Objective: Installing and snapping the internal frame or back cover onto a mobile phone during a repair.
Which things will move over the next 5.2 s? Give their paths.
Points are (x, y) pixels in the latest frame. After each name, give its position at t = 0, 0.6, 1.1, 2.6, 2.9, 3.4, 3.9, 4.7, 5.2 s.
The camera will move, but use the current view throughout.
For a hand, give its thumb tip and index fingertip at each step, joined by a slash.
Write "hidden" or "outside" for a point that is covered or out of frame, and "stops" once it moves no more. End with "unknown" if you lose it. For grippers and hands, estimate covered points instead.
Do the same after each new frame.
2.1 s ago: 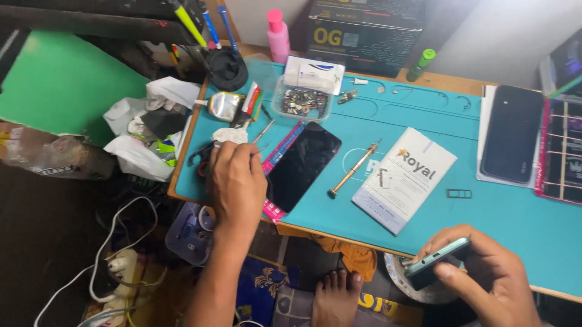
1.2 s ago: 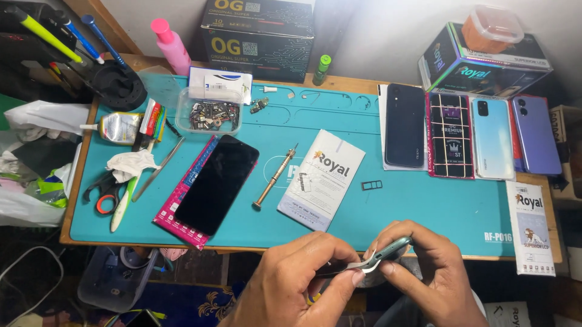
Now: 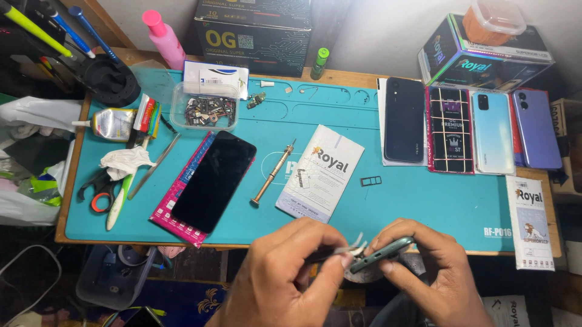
green smartphone: (382, 255) (418, 217) (397, 228) (360, 200) (360, 200) (352, 197) (350, 225) (350, 241) (352, 249)
curved metal tweezers: (333, 253) (150, 166) stops
left hand: (340, 255)/(342, 258) (157, 164)/(143, 149) (383, 244)/(382, 208) (319, 204)/(318, 192) (325, 206)/(326, 195) (327, 212)/(321, 206) (344, 217)/(346, 197) (331, 199)/(336, 184) (340, 211)/(340, 192)
right hand: (382, 260)/(374, 253) (432, 210)/(435, 198) (391, 236)/(391, 224) (370, 208)/(393, 195) (358, 208)/(380, 196) (372, 200)/(374, 186) (363, 234)/(361, 214) (377, 231)/(327, 236) (383, 236)/(340, 244)

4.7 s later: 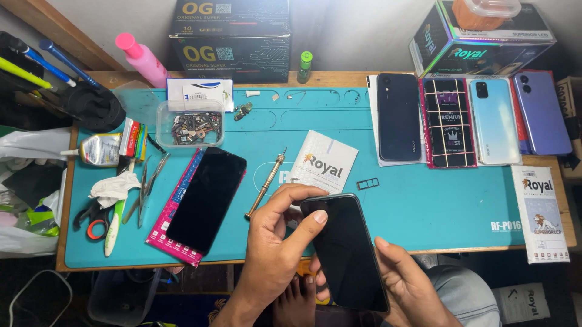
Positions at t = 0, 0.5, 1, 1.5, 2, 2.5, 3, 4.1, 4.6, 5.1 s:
green smartphone: (347, 253) (351, 260) (358, 258) (359, 259) (356, 263) (352, 270) (348, 269) (351, 267) (351, 261) (358, 264)
left hand: (322, 213)/(327, 196) (332, 225)/(331, 204) (340, 236)/(350, 209) (339, 236)/(350, 208) (330, 226)/(333, 232) (336, 228)/(320, 243) (320, 229)/(319, 240) (308, 216)/(331, 233) (316, 205)/(335, 207) (318, 209)/(336, 205)
right hand: (377, 237)/(325, 246) (385, 240)/(341, 251) (379, 260)/(327, 254) (366, 273)/(339, 246) (354, 275)/(334, 265) (347, 284)/(337, 265) (347, 278)/(330, 267) (355, 270)/(327, 264) (382, 251)/(325, 270) (393, 264)/(390, 256)

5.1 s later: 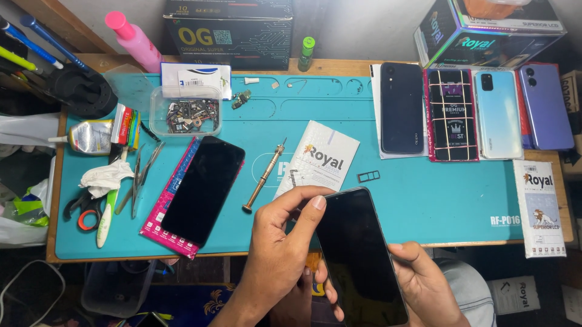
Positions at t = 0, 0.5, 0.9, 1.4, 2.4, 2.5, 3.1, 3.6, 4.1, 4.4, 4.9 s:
green smartphone: (359, 257) (353, 250) (353, 249) (351, 252) (353, 217) (352, 217) (349, 210) (337, 215) (340, 216) (342, 215) (344, 213)
left hand: (321, 201)/(339, 198) (320, 195)/(338, 190) (318, 196)/(337, 190) (319, 195)/(337, 194) (346, 228)/(344, 167) (345, 228)/(343, 168) (342, 215)/(325, 178) (324, 217)/(323, 206) (333, 222)/(332, 211) (340, 222)/(340, 210) (342, 219)/(343, 213)
right hand: (393, 257)/(390, 249) (383, 244)/(320, 253) (376, 240)/(325, 244) (379, 239)/(319, 251) (354, 249)/(350, 200) (352, 249)/(348, 197) (372, 234)/(352, 204) (354, 221)/(344, 207) (346, 223)/(349, 217) stops

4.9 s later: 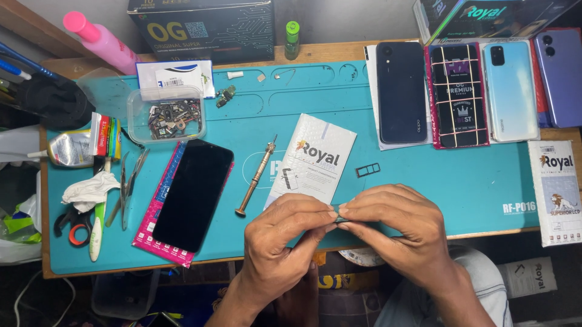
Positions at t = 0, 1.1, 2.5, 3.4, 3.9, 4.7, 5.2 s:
green smartphone: (338, 216) (332, 218) (333, 216) (343, 215) (351, 226) (358, 221) (362, 224)
left hand: (337, 223)/(336, 219) (318, 217)/(328, 216) (315, 221)/(328, 216) (329, 224)/(330, 215) (337, 235)/(328, 222) (335, 208)/(341, 205) (325, 201)/(337, 208)
right hand: (341, 223)/(345, 220) (339, 224)/(344, 218) (339, 225)/(344, 219) (357, 221)/(359, 203) (359, 236)/(363, 223) (359, 237)/(360, 191) (362, 236)/(359, 198)

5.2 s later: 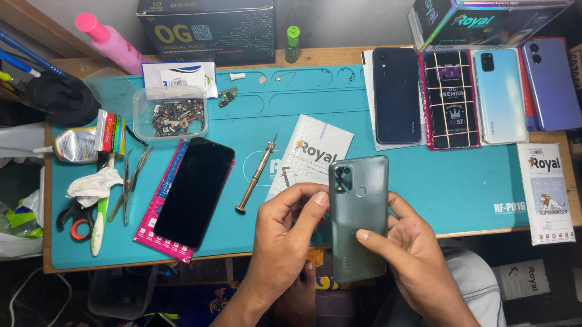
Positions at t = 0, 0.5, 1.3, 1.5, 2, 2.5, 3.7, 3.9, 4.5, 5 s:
green smartphone: (358, 219) (371, 191) (365, 185) (365, 186) (372, 193) (362, 223) (381, 244) (383, 245) (374, 209) (408, 184)
left hand: (323, 196)/(335, 203) (312, 195)/(312, 185) (321, 202)/(316, 189) (322, 201)/(317, 189) (321, 199)/(318, 190) (315, 200)/(324, 178) (328, 200)/(331, 204) (339, 203)/(342, 203) (418, 282)/(406, 270) (372, 245)/(382, 227)
right hand: (359, 231)/(356, 195) (402, 184)/(343, 174) (390, 172)/(341, 168) (390, 172)/(342, 167) (390, 178)/(347, 164) (369, 194)/(353, 206) (371, 213)/(350, 184) (372, 210)/(349, 182) (379, 193)/(362, 174) (424, 177)/(441, 140)

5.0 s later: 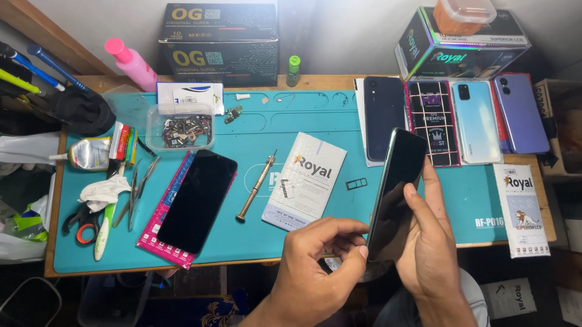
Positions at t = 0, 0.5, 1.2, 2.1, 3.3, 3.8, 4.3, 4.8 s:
green smartphone: (395, 194) (388, 197) (372, 193) (375, 219) (355, 223) (353, 210) (356, 224) (376, 201)
left hand: (362, 248)/(371, 232) (358, 254)/(373, 257) (334, 244)/(342, 223) (332, 234)/(339, 231) (316, 199)/(324, 196) (340, 203)/(340, 188) (344, 250)/(343, 236) (347, 260)/(354, 232)
right hand: (409, 189)/(424, 157) (366, 200)/(413, 150) (391, 187)/(417, 154) (355, 243)/(368, 182) (346, 221)/(356, 178) (360, 211)/(366, 166) (383, 206)/(364, 173) (372, 218)/(388, 149)

